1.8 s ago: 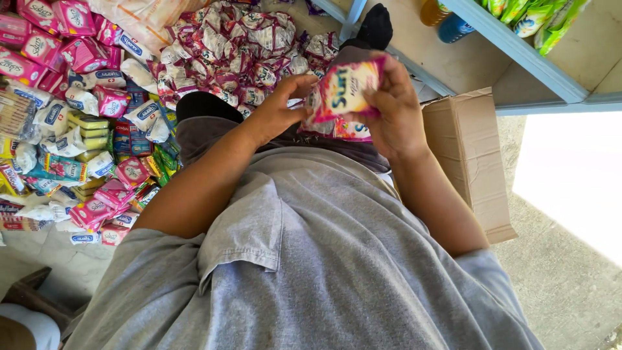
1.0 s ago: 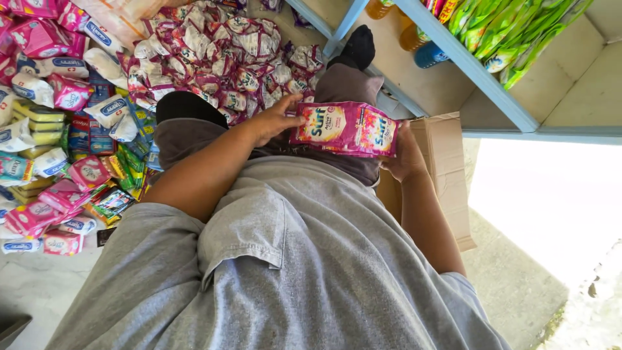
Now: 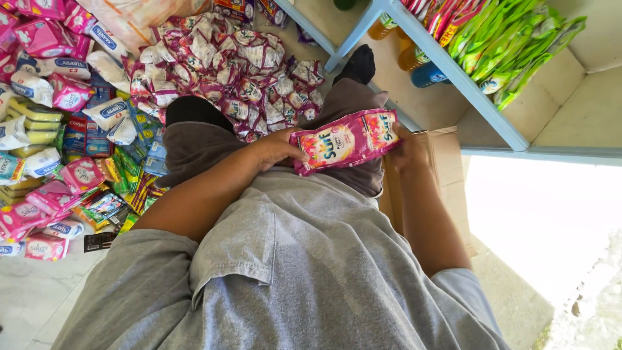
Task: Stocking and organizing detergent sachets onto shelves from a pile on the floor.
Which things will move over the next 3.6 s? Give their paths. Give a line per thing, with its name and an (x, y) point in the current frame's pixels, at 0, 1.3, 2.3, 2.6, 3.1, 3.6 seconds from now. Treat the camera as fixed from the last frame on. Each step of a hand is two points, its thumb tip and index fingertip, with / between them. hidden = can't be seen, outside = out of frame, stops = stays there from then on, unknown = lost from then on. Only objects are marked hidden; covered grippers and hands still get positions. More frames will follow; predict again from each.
bunch of pink Surf detergent sachets: (347, 141) (360, 149) (341, 134) (351, 145) (351, 152) (339, 152)
left hand: (307, 157)/(317, 138) (332, 157)/(338, 147) (296, 148)/(300, 135) (282, 151)/(290, 139) (286, 155)/(294, 146) (287, 156)/(296, 146)
right hand: (398, 121)/(397, 115) (392, 136)/(371, 130) (395, 122)/(391, 112) (413, 155)/(421, 145) (400, 163)/(404, 144) (381, 159)/(379, 145)

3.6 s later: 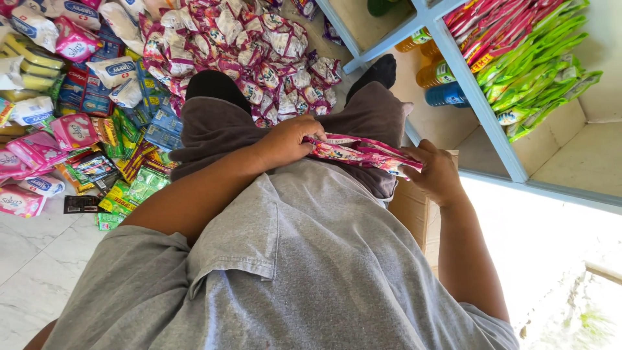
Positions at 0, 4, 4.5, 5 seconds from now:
bunch of pink Surf detergent sachets: (363, 154) outside outside outside
left hand: (310, 147)/(322, 139) outside (397, 7)/outside (277, 28)/(282, 12)

